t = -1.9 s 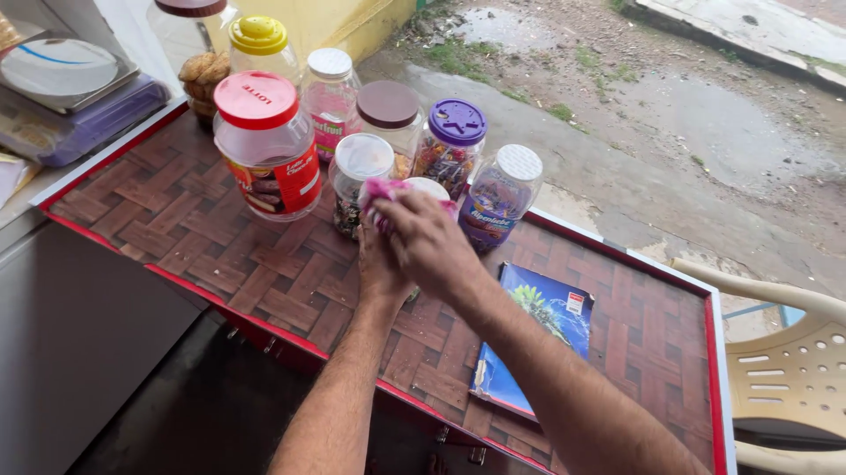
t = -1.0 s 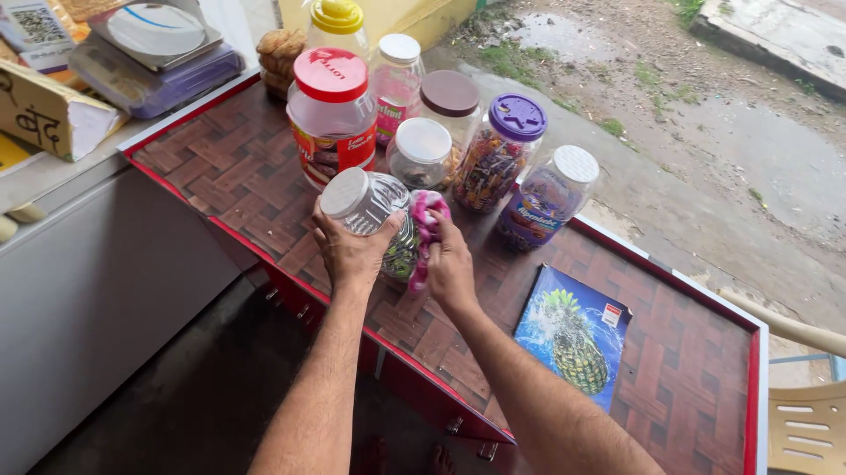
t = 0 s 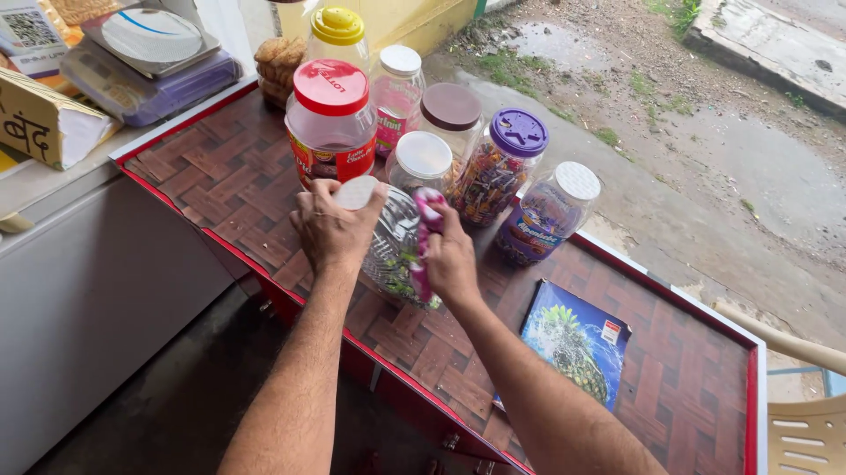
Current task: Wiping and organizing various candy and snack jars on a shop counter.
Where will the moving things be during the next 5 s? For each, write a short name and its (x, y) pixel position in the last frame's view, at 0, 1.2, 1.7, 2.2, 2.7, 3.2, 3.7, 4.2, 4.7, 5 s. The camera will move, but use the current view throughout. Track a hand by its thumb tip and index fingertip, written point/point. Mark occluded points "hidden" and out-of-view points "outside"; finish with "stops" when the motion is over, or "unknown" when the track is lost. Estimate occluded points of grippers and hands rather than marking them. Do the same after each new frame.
pink and white cloth: (426, 231) (434, 274) (420, 274) (428, 212) (423, 222) (418, 253) (401, 258) (394, 242) (391, 202) (368, 177)
clear jar of green candies with white lid: (393, 244) (384, 275) (381, 267) (388, 242) (379, 246) (365, 250) (347, 238) (344, 241) (357, 232) (340, 239)
left hand: (387, 191)/(334, 190) (415, 226)/(398, 181) (423, 204)/(360, 154) (408, 224)/(404, 170) (403, 213)/(400, 181) (380, 215)/(380, 185) (338, 182)/(316, 162) (358, 213)/(306, 163) (336, 193)/(309, 175) (328, 214)/(287, 207)
right hand: (433, 230)/(428, 202) (437, 229)/(421, 227) (415, 231)/(398, 235) (422, 188)/(410, 187) (416, 182)/(400, 188) (403, 212)/(386, 205) (414, 245)/(415, 246) (396, 234)/(405, 216) (389, 207)/(387, 180) (362, 204)/(357, 176)

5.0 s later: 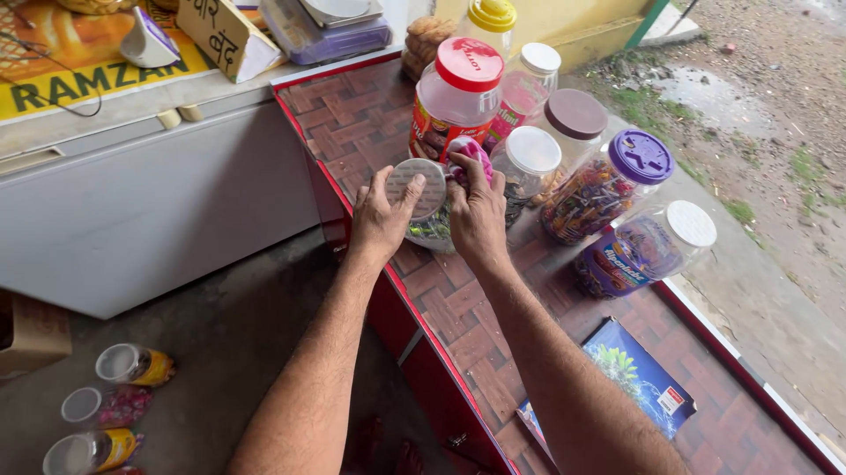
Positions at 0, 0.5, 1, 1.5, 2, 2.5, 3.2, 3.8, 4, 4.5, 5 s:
pink and white cloth: (468, 158) (339, 180) (182, 235) (74, 244) (47, 342) (155, 358) (202, 360) (175, 348) (182, 326) (271, 285) (386, 306)
clear jar of green candies with white lid: (423, 207) (307, 239) (166, 289) (91, 317) (66, 334) (115, 356) (176, 353) (161, 348) stops
left hand: (420, 180)/(386, 167) (265, 184)/(264, 187) (187, 306)/(121, 247) (136, 312)/(42, 289) (85, 329)/(26, 319) (133, 353)/(83, 348) (180, 363)/(156, 351) (162, 378)/(144, 370) (162, 357)/(147, 347) (230, 296)/(229, 280) (349, 301)/(353, 284)
right hand: (453, 181)/(458, 154) (332, 197)/(325, 167) (182, 249)/(168, 229) (105, 277)/(72, 253) (71, 342)/(56, 337) (142, 338)/(146, 340) (191, 346)/(193, 341) (162, 333)/(174, 336) (172, 320)/(187, 300) (268, 276)/(282, 259) (386, 297)/(399, 275)

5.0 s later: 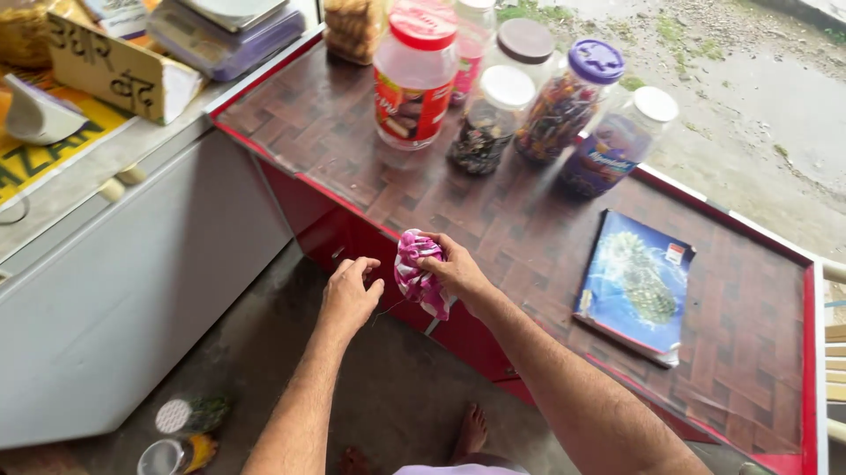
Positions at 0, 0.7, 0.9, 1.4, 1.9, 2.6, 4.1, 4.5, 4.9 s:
pink and white cloth: (420, 270) (584, 211) (601, 195) (607, 177) (607, 172) (609, 84) (598, 138) (584, 97) (583, 89)
purple-label Alpenliebe jar with white lid: (616, 144) (616, 144) (616, 144) (604, 140) (596, 136) (568, 154) (568, 144) (552, 140) (557, 158)
left hand: (382, 281)/(376, 264) (548, 211)/(541, 189) (570, 189)/(561, 159) (593, 159)/(583, 112) (619, 124)/(587, 101) (612, 126)/(601, 91) (606, 128)/(587, 78) (579, 121)/(559, 77) (576, 120)/(569, 82)
right hand: (419, 260)/(418, 236) (586, 206)/(592, 179) (604, 190)/(625, 160) (618, 167)/(652, 141) (634, 152)/(632, 147) (613, 109)/(612, 80) (608, 138)/(601, 126) (593, 116)/(587, 102) (596, 96)/(582, 88)

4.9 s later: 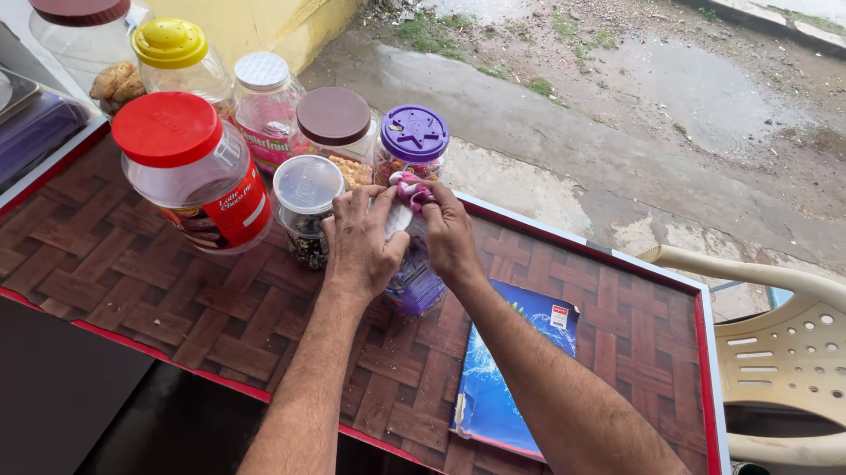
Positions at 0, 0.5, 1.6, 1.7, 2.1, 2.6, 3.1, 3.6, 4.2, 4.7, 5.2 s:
pink and white cloth: (411, 191) (410, 199) (448, 203) (458, 209) (459, 210) (442, 209) (437, 213) (434, 207) (470, 222) (478, 242) (439, 245)
purple-label Alpenliebe jar with white lid: (408, 264) (415, 282) (451, 278) (463, 274) (466, 278) (445, 280) (436, 280) (437, 287) (456, 274) (460, 276) (433, 293)
left hand: (402, 240)/(389, 188) (446, 262)/(434, 203) (479, 247)/(420, 212) (488, 254)/(434, 214) (482, 245)/(450, 206) (456, 239)/(430, 205) (455, 233)/(419, 176) (461, 254)/(424, 174) (474, 247)/(447, 196) (488, 270)/(454, 217) (429, 259)/(411, 216)
right hand: (426, 200)/(412, 187) (437, 204)/(411, 198) (470, 207)/(446, 202) (476, 206)/(453, 202) (471, 224)/(463, 198) (446, 233)/(444, 202) (440, 245)/(437, 218) (441, 232)/(434, 209) (478, 215)/(464, 204) (485, 230)/(467, 220) (447, 239)/(428, 229)

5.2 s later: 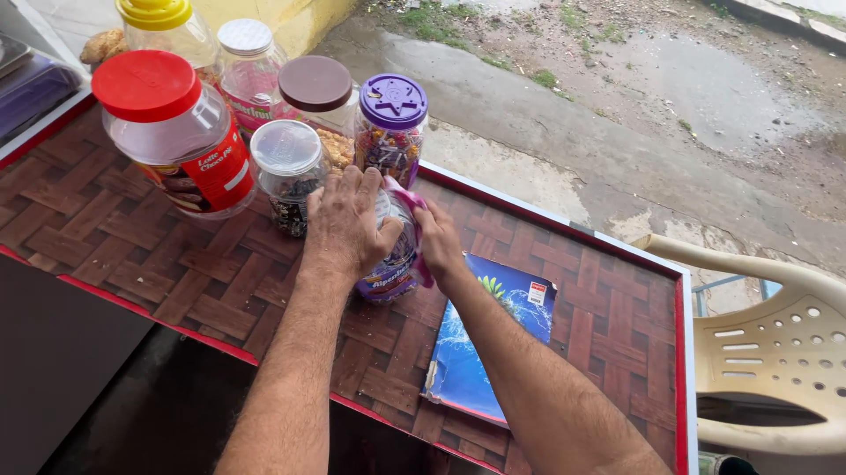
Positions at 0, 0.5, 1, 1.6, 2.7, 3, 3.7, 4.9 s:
pink and white cloth: (411, 214) (381, 185) (364, 182) (385, 174) (433, 202) (417, 195) (399, 195) (398, 243)
purple-label Alpenliebe jar with white lid: (390, 251) (372, 248) (362, 251) (376, 247) (396, 237) (389, 231) (377, 237) (356, 234)
left hand: (393, 221)/(376, 178) (371, 220)/(363, 187) (348, 225)/(342, 190) (382, 211)/(371, 170) (408, 239)/(412, 169) (427, 205)/(360, 174) (404, 182)/(342, 167) (358, 162)/(332, 167)
right hand: (418, 207)/(402, 198) (393, 181)/(373, 175) (383, 194)/(369, 184) (394, 184)/(389, 161) (438, 190)/(435, 202) (428, 198)/(418, 195) (410, 189)/(400, 185) (403, 240)/(400, 227)

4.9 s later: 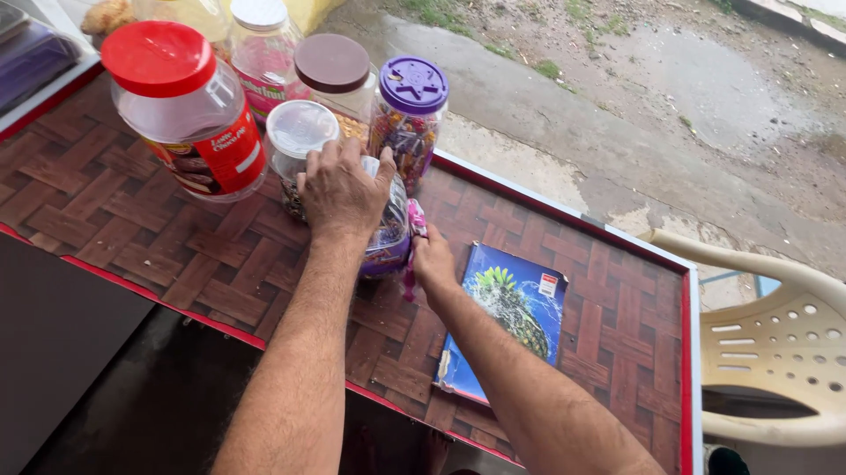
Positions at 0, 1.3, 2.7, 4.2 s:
pink and white cloth: (415, 235) (370, 168) (385, 161) (343, 238)
purple-label Alpenliebe jar with white lid: (381, 224) (343, 231) (381, 230) (263, 255)
left hand: (387, 150)/(357, 154) (330, 169)/(324, 168) (413, 230)/(364, 135) (283, 226)/(168, 211)
right hand: (421, 231)/(417, 219) (385, 191)/(384, 172) (374, 192)/(373, 179) (352, 248)/(359, 207)

